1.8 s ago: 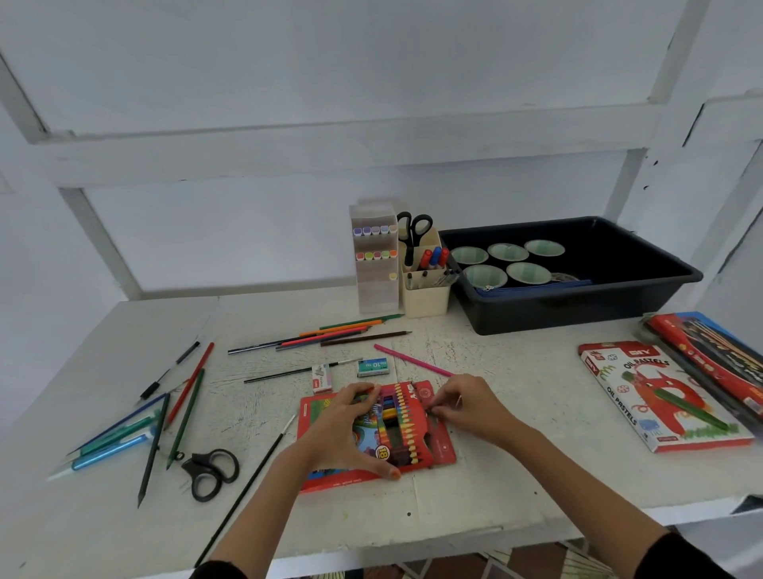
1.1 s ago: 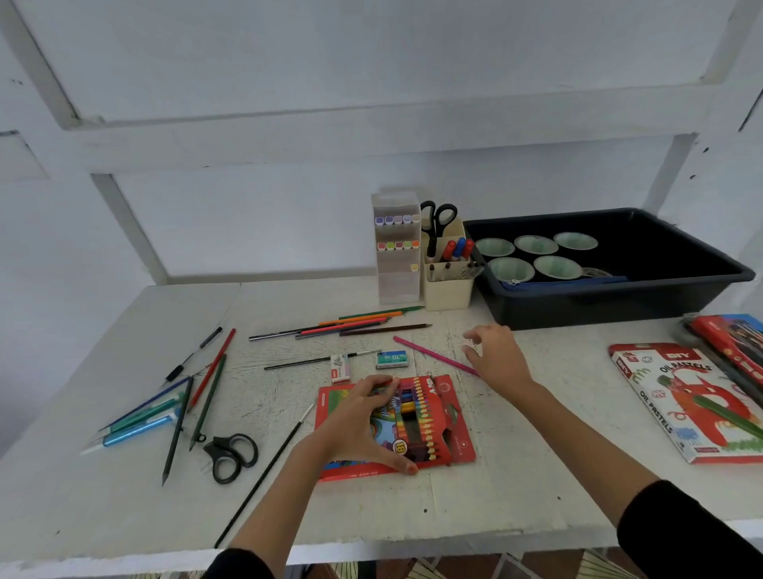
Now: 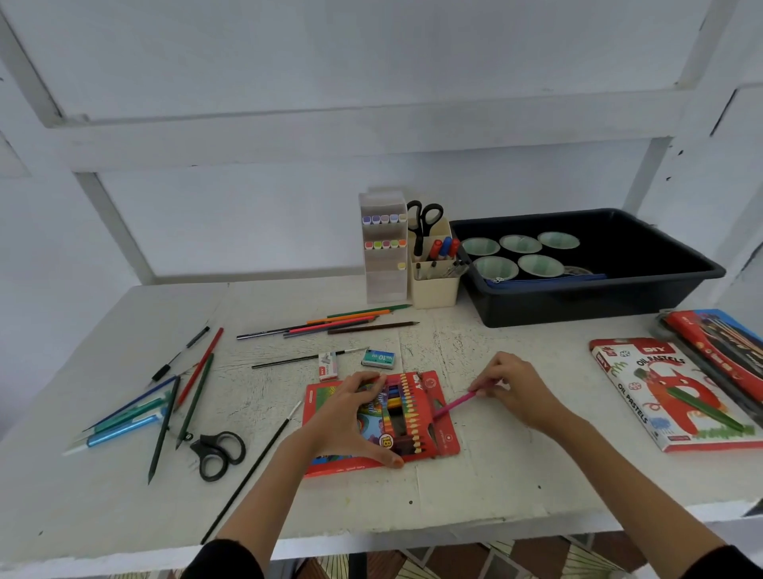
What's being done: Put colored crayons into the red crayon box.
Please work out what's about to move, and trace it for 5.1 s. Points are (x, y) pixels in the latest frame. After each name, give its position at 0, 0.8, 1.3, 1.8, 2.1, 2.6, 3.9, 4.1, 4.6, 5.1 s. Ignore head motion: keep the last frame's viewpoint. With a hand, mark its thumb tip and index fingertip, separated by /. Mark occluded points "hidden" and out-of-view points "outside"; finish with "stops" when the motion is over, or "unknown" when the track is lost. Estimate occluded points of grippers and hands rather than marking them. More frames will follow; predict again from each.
brown colored pencil: (373, 327) (373, 327) (373, 327) (373, 327) (370, 328) (419, 351) hidden hidden hidden hidden
right hand: (477, 390)/(468, 388) (432, 419)/(435, 412) (416, 414)/(425, 404) (429, 336)/(416, 337) (407, 326)/(398, 318) (453, 344)/(445, 340) (416, 408)/(421, 398) (429, 404)/(424, 396) (399, 329)/(388, 330) (354, 326)/(352, 320)

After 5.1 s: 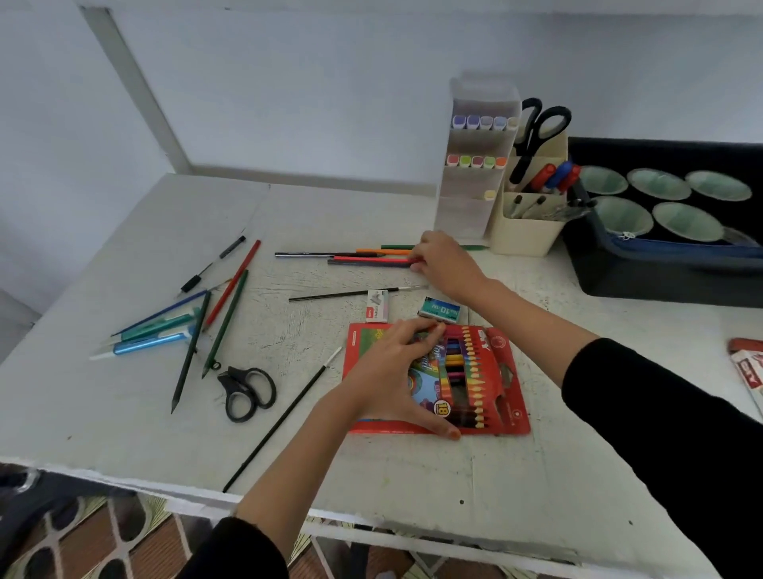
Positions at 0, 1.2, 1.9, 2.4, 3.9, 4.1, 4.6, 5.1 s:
coral red colored pencil: (379, 259) (569, 375) (528, 403) hidden hidden hidden hidden hidden
dark gray colored pencil: (376, 264) (575, 388) (611, 409) (611, 409) (573, 427) (542, 432) (552, 423) hidden
right hand: (412, 263)/(410, 255) (610, 384)/(602, 375) (522, 393)/(518, 378) (486, 379)/(486, 377) (584, 404)/(563, 391) (517, 395)/(505, 382) (546, 384)/(533, 357) (490, 390)/(506, 385)

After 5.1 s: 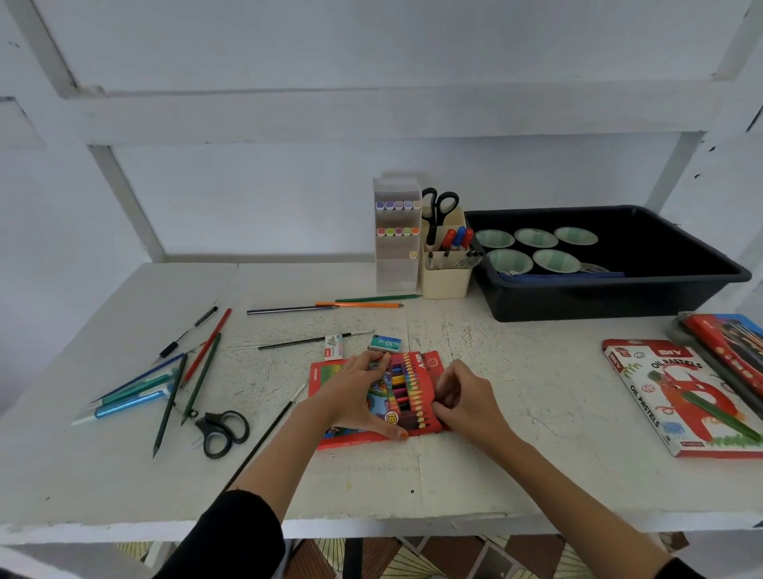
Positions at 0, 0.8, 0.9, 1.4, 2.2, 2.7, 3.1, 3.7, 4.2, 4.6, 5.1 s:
orange colored pencil: (359, 304) (359, 304) (359, 302) (370, 307) (470, 392) hidden hidden hidden hidden hidden hidden
bright green colored pencil: (378, 298) (378, 298) (378, 298) (378, 298) (378, 298) (378, 298) (378, 298) (375, 297) (397, 315) (490, 380) (450, 401)
right hand: (429, 401)/(438, 392) (406, 296)/(401, 295) (395, 299)/(391, 297) (407, 309)/(402, 309) (504, 384)/(494, 384) (435, 407)/(435, 406) (441, 384)/(436, 382) (413, 299)/(401, 299) (434, 314)/(427, 313) (521, 362)/(510, 362) (445, 407)/(438, 401)

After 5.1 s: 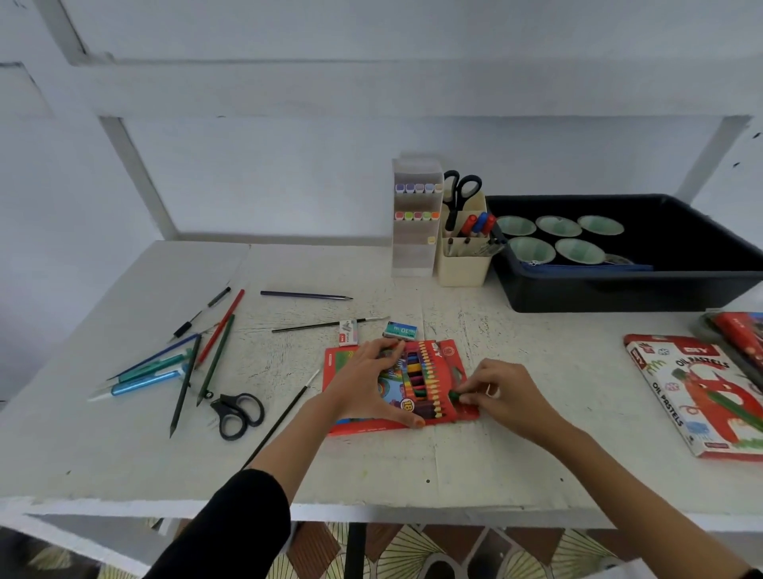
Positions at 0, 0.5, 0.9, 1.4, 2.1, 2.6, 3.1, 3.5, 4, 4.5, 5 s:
red crayon box: (398, 386) (398, 386) (397, 387) (397, 386) (384, 382) stops
dark blue colored pencil: (306, 295) (306, 295) (306, 295) (306, 295) (306, 295) (307, 295) (415, 338) (491, 375) (459, 387) hidden hidden
left hand: (419, 419)/(403, 341) (418, 418)/(404, 341) (419, 420)/(405, 340) (419, 419)/(405, 340) (404, 409)/(384, 333) (404, 406)/(382, 331) (404, 408)/(385, 341) (403, 411)/(385, 332) (406, 410)/(387, 344) (401, 406)/(378, 353) (401, 399)/(386, 378)
right hand: (462, 398)/(455, 391) (451, 400)/(447, 398) (449, 405)/(454, 403) (450, 402)/(451, 388) (356, 291)/(353, 290) (343, 295)/(342, 295) (457, 337)/(450, 331) (532, 371)/(522, 368) (464, 386)/(456, 382) (430, 394)/(431, 387) (436, 375)/(431, 370)

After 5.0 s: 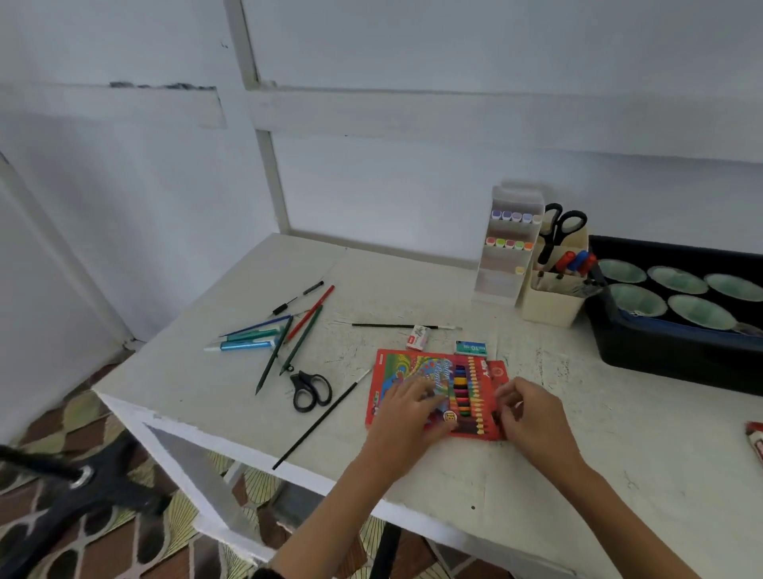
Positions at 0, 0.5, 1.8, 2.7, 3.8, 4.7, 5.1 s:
red colored pencil: (310, 314) (310, 314) (436, 334) (531, 433) hidden hidden hidden
dark olive green colored pencil: (273, 356) hidden (397, 333) (471, 359) (468, 358) (438, 365) (461, 363)
left hand: (458, 417)/(446, 394) (277, 350)/(274, 346) (379, 347)/(377, 352) (465, 389)/(457, 378) (450, 427)/(459, 380) (394, 362)/(399, 358) (399, 367)/(401, 361)
right hand: (498, 404)/(494, 398) (353, 345)/(342, 345) (432, 340)/(434, 345) (570, 423)/(553, 416) (492, 432)/(486, 422) (443, 357)/(450, 361) (446, 358)/(459, 366)

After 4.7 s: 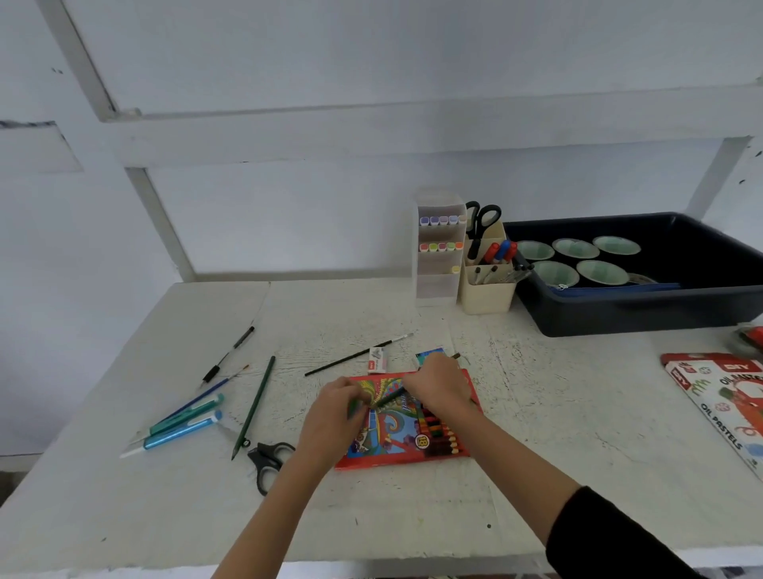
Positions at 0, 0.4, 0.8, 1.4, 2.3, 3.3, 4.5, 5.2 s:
dark olive green colored pencil: (411, 386) (433, 377) (487, 376) (511, 433) hidden hidden hidden hidden
dark green colored pencil: (254, 407) (254, 407) (254, 407) (254, 407) (254, 407) (254, 407) (509, 414) (515, 423)
left hand: (366, 396)/(369, 390) (373, 400)/(372, 393) (411, 419)/(405, 392) (427, 435)/(423, 404) (423, 438)/(419, 403) (300, 399)/(306, 388) (416, 441)/(409, 389) (439, 443)/(427, 383)
right hand: (413, 376)/(424, 379) (417, 376)/(431, 381) (489, 379)/(489, 382) (525, 427)/(517, 424) (480, 444)/(481, 438) (324, 391)/(316, 394) (547, 418)/(532, 415) (556, 418)/(538, 410)

